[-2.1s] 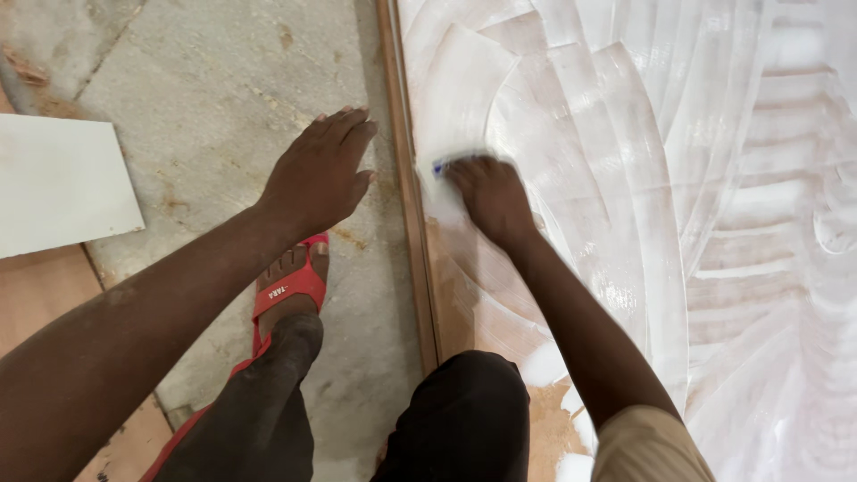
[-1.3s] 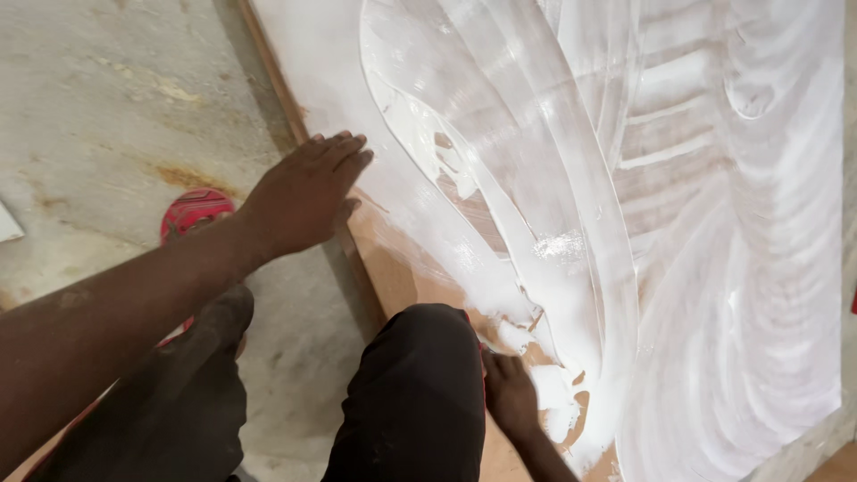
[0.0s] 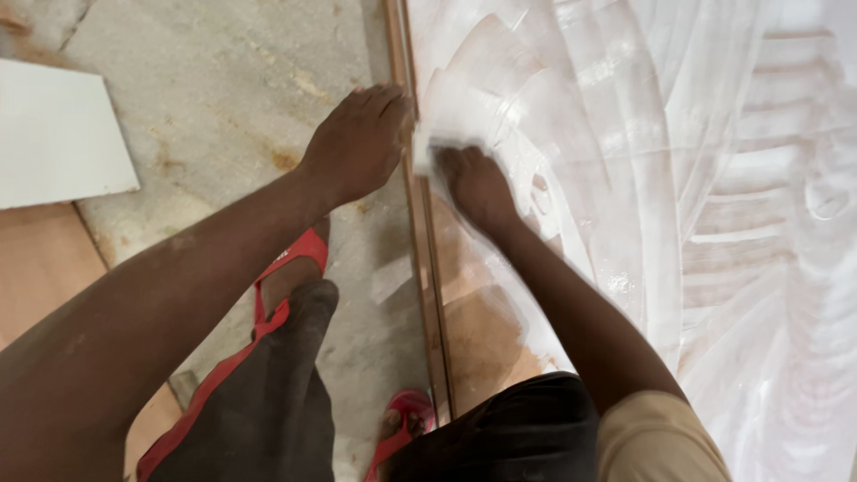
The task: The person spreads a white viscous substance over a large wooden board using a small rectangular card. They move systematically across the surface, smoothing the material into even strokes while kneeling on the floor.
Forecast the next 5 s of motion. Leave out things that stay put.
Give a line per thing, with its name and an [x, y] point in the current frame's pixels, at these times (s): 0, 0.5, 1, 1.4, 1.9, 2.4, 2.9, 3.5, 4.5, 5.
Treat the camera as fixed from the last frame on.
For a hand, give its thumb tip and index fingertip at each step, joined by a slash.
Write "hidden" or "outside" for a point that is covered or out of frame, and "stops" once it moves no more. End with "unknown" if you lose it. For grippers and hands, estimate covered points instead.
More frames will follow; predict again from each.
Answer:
small white spreader card with blue logo: [431, 153] [504, 97] [490, 279] [549, 224] [567, 406] [599, 273] [580, 220] [641, 462] outside outside
left hand: [400, 148]/[403, 101] [420, 160]/[428, 114] [461, 187]/[471, 141] [454, 195]/[466, 151] [521, 273]/[552, 243] [478, 268]/[505, 230] [435, 297]/[466, 267] [499, 390]/[522, 374] [485, 468]/[524, 461] [487, 467]/[529, 457]
right hand: [447, 176]/[440, 154] [524, 128]/[509, 112] [496, 271]/[482, 258] [558, 247]/[541, 232] [569, 426]/[578, 409] [588, 291]/[580, 279] [588, 240]/[577, 225] outside/[647, 465] outside outside

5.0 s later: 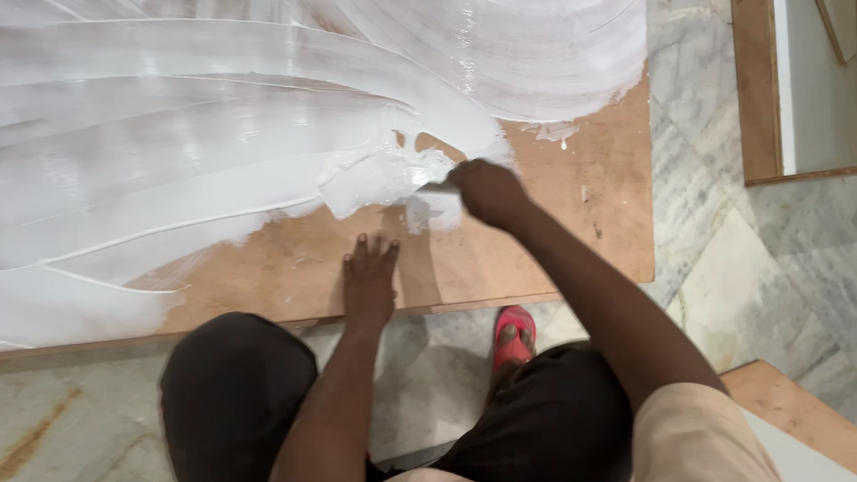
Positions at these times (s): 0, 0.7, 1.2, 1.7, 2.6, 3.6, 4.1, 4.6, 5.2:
small white spreader card with blue logo: [439, 186] [327, 114] [410, 100] [624, 138] [512, 99] [466, 120] [429, 125] [602, 115] [651, 187]
left hand: [393, 288]/[392, 242] [408, 280]/[335, 242] [406, 280]/[336, 241] [492, 271]/[488, 252] [532, 239]/[538, 203] [526, 245]/[524, 212] [533, 243]/[519, 214] [533, 253]/[525, 207] [546, 240]/[534, 206]
right hand: [470, 190]/[456, 187] [340, 119]/[328, 119] [421, 116]/[411, 120] [631, 148]/[620, 141] [517, 129]/[514, 126] [475, 121]/[467, 119] [438, 146]/[434, 146] [621, 130]/[608, 116] [664, 188]/[653, 182]

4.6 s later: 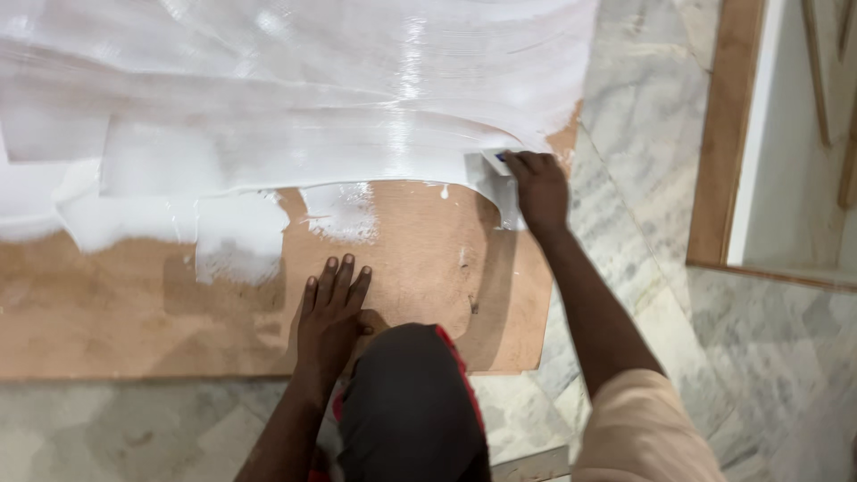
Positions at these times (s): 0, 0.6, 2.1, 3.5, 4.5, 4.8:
small white spreader card with blue logo: [502, 161] [522, 275] [469, 130] [584, 181] [566, 128] [571, 213]
left hand: [372, 327]/[367, 269] [395, 311]/[384, 267] [445, 266]/[423, 239] stops
right hand: [522, 185]/[509, 164] [537, 281]/[526, 270] [486, 147]/[473, 127] [589, 183]/[582, 163] [566, 145]/[556, 128] [580, 219]/[566, 201]

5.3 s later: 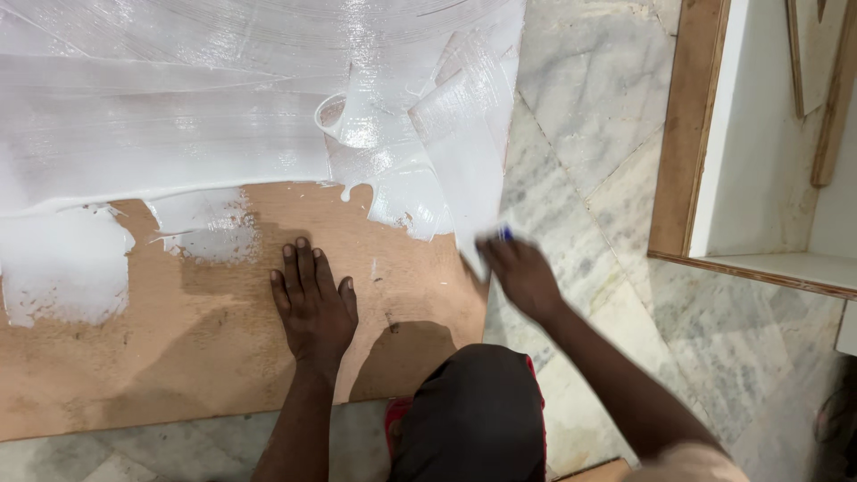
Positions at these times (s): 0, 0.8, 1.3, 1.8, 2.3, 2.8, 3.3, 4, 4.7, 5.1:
small white spreader card with blue logo: [493, 244] [449, 182] [460, 264] [448, 246] [464, 263] [481, 386] [414, 394] [377, 153] [479, 276] [447, 341]
left hand: [346, 279]/[313, 249] [349, 277]/[315, 247] [332, 288]/[317, 252] [331, 285]/[319, 248] stops
right hand: [494, 259]/[477, 236] [444, 210]/[433, 187] [459, 283]/[444, 263] [444, 275]/[430, 249] [464, 287]/[451, 264] [479, 410]/[466, 384] [410, 410]/[410, 377] [365, 189]/[355, 168] [474, 304]/[464, 285] [437, 377]/[440, 346]

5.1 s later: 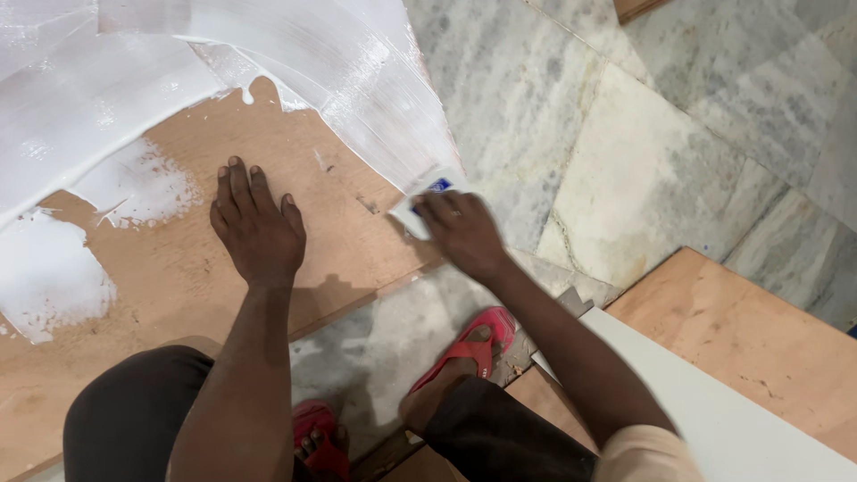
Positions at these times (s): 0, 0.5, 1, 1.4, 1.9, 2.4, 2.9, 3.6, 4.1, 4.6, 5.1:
small white spreader card with blue logo: [428, 199] [421, 184] [503, 236] [409, 286] [397, 292] [433, 288] [475, 221] [491, 192] [438, 159] [441, 206] [397, 203]
right hand: [437, 238]/[423, 207] [433, 222]/[413, 201] [509, 264]/[487, 239] [407, 311]/[392, 282] [392, 308]/[380, 284] [447, 310]/[425, 276] [485, 257]/[469, 242] [500, 221]/[473, 199] [461, 190]/[433, 172] [461, 229]/[451, 198] [420, 222]/[415, 210]

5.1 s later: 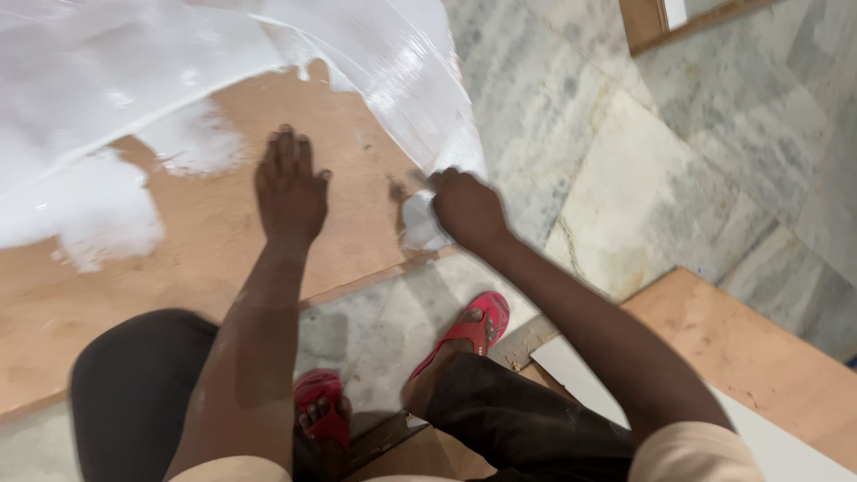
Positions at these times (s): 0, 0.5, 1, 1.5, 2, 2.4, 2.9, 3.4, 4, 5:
small white spreader card with blue logo: [426, 181] [412, 79] [269, 19] [21, 98] [414, 160] [409, 82] outside outside [440, 162] [398, 180]
left hand: [329, 174]/[303, 135] [319, 237]/[297, 187] [303, 229]/[283, 185] [297, 227]/[279, 192] [297, 227]/[276, 188] [297, 236]/[287, 199] outside [59, 377]/[66, 339] [79, 361]/[85, 334] [87, 359]/[101, 326]
right hand: [444, 199]/[441, 189] [421, 75]/[424, 70] [272, 39]/[285, 28] [69, 147]/[71, 145] [427, 167]/[423, 154] [413, 86]/[422, 85] outside outside [441, 166]/[447, 160] [392, 205]/[397, 191]

